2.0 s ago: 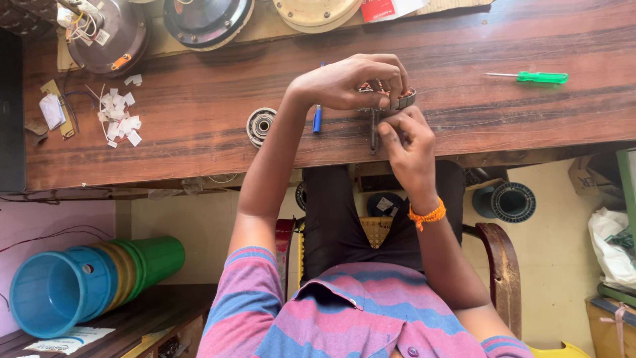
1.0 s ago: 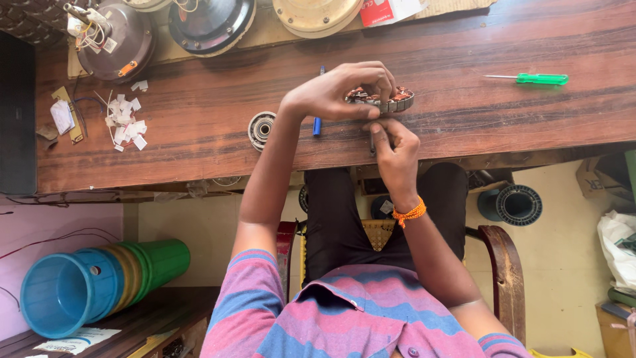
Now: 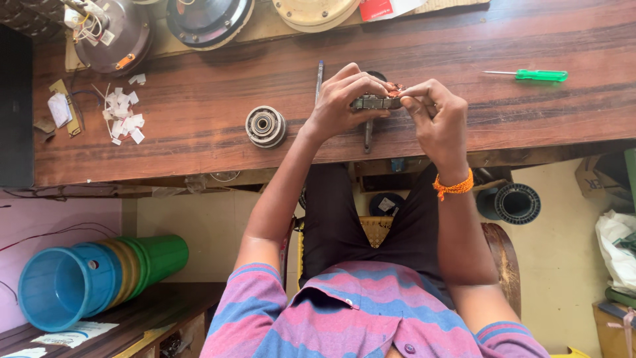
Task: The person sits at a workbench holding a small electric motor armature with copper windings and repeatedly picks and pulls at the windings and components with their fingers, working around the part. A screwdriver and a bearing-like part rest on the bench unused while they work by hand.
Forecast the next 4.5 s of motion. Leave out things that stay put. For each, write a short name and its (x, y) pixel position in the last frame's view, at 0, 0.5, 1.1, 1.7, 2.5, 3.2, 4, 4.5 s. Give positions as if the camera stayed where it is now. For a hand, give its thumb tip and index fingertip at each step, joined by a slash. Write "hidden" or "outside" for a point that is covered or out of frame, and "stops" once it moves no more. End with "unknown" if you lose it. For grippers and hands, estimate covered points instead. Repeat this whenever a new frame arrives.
left hand: (389, 117)/(382, 94) (392, 113)/(385, 92) (392, 110)/(386, 90) (378, 87)/(385, 84) (378, 84)/(383, 82) (388, 108)/(384, 89) (396, 72)/(397, 61) (375, 86)/(382, 84)
right hand: (402, 96)/(403, 95) (399, 110)/(400, 106) (397, 83)/(399, 79) (393, 85)/(400, 83) (371, 110)/(373, 109) (417, 99)/(420, 103) (400, 55)/(412, 54) (381, 111)/(385, 115)

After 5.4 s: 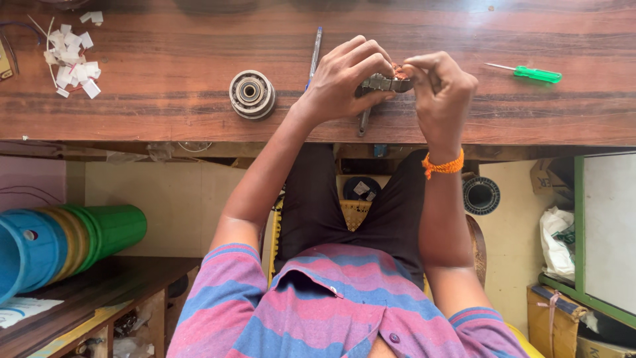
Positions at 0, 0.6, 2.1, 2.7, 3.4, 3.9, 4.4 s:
left hand: (395, 96)/(386, 74) (404, 60)/(401, 56) (403, 90)/(394, 63) (383, 68)/(391, 64) (406, 93)/(401, 67) (403, 87)/(395, 70) (408, 58)/(411, 45)
right hand: (406, 61)/(408, 60) (410, 43)/(419, 49) (411, 54)/(411, 52) (393, 77)/(401, 81) (414, 96)/(415, 100) (413, 62)/(417, 63) (407, 38)/(418, 42)

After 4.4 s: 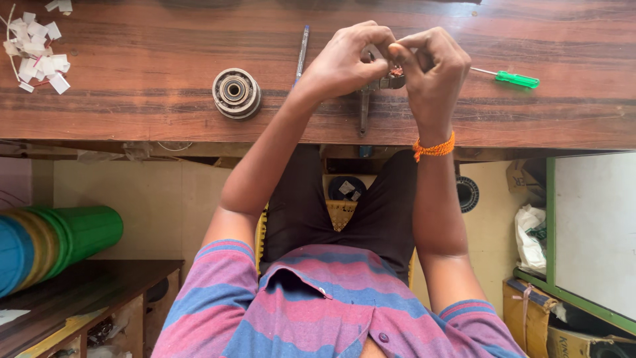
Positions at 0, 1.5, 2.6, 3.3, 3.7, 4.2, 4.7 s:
left hand: (393, 61)/(395, 49) (380, 97)/(375, 75) (361, 74)/(370, 71) (379, 99)/(375, 75) (377, 98)/(376, 65) (369, 69)/(372, 67) (363, 77)/(368, 71)
right hand: (392, 41)/(402, 46) (399, 88)/(402, 87) (370, 96)/(375, 98) (402, 97)/(402, 101) (390, 53)/(391, 57) (382, 51)/(390, 57) (356, 109)/(358, 113)

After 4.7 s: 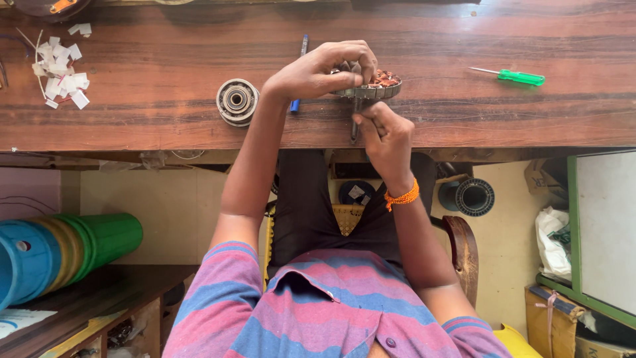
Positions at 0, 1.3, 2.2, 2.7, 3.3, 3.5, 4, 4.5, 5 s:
left hand: (362, 84)/(367, 78) (385, 70)/(387, 61) (380, 104)/(374, 79) (380, 102)/(372, 81) (369, 80)/(371, 74) (362, 85)/(367, 80) (374, 94)/(368, 79) (380, 102)/(374, 80) (384, 93)/(373, 72)
right hand: (358, 115)/(360, 119) (396, 49)/(402, 50) (383, 109)/(385, 112) (388, 69)/(391, 70) (380, 70)/(387, 73) (371, 100)/(378, 103) (364, 111)/(364, 114) (402, 100)/(406, 99) (383, 60)/(386, 58)

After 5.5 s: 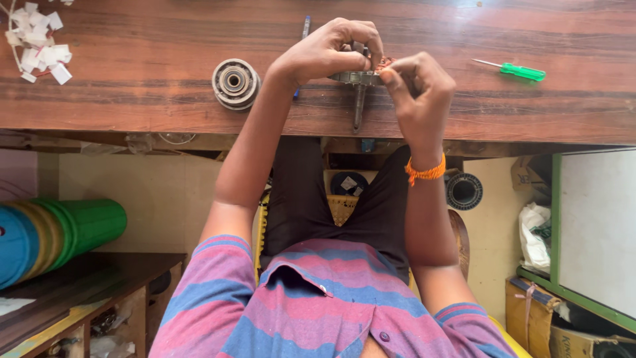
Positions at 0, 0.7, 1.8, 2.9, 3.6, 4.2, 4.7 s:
left hand: (365, 67)/(375, 65) (378, 105)/(386, 66) (382, 63)/(385, 60) (382, 93)/(379, 71) (374, 69)/(380, 67) (383, 102)/(390, 70) (385, 91)/(386, 68)
right hand: (383, 65)/(388, 72) (380, 98)/(379, 101) (400, 45)/(406, 51) (397, 74)/(403, 77) (388, 61)/(394, 64) (381, 103)/(382, 109) (399, 59)/(401, 61)

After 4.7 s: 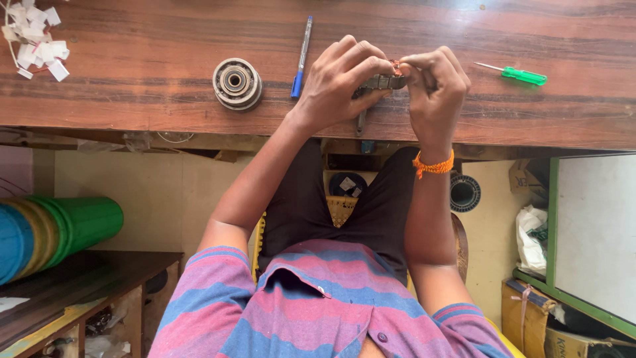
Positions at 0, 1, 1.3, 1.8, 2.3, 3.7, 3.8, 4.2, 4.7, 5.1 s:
left hand: (387, 93)/(388, 69) (374, 78)/(378, 72) (374, 107)/(374, 74) (376, 102)/(371, 77) (378, 106)/(369, 77) (368, 74)/(376, 71) (365, 77)/(373, 73) (379, 101)/(384, 73) (385, 97)/(385, 74) (394, 63)/(391, 47)
right hand: (401, 61)/(403, 63) (373, 93)/(381, 93) (373, 100)/(376, 100) (371, 107)/(377, 111) (360, 117)/(361, 121) (391, 70)/(397, 74) (378, 89)/(386, 92) (372, 110)/(373, 112) (403, 83)/(406, 83) (402, 52)/(406, 48)

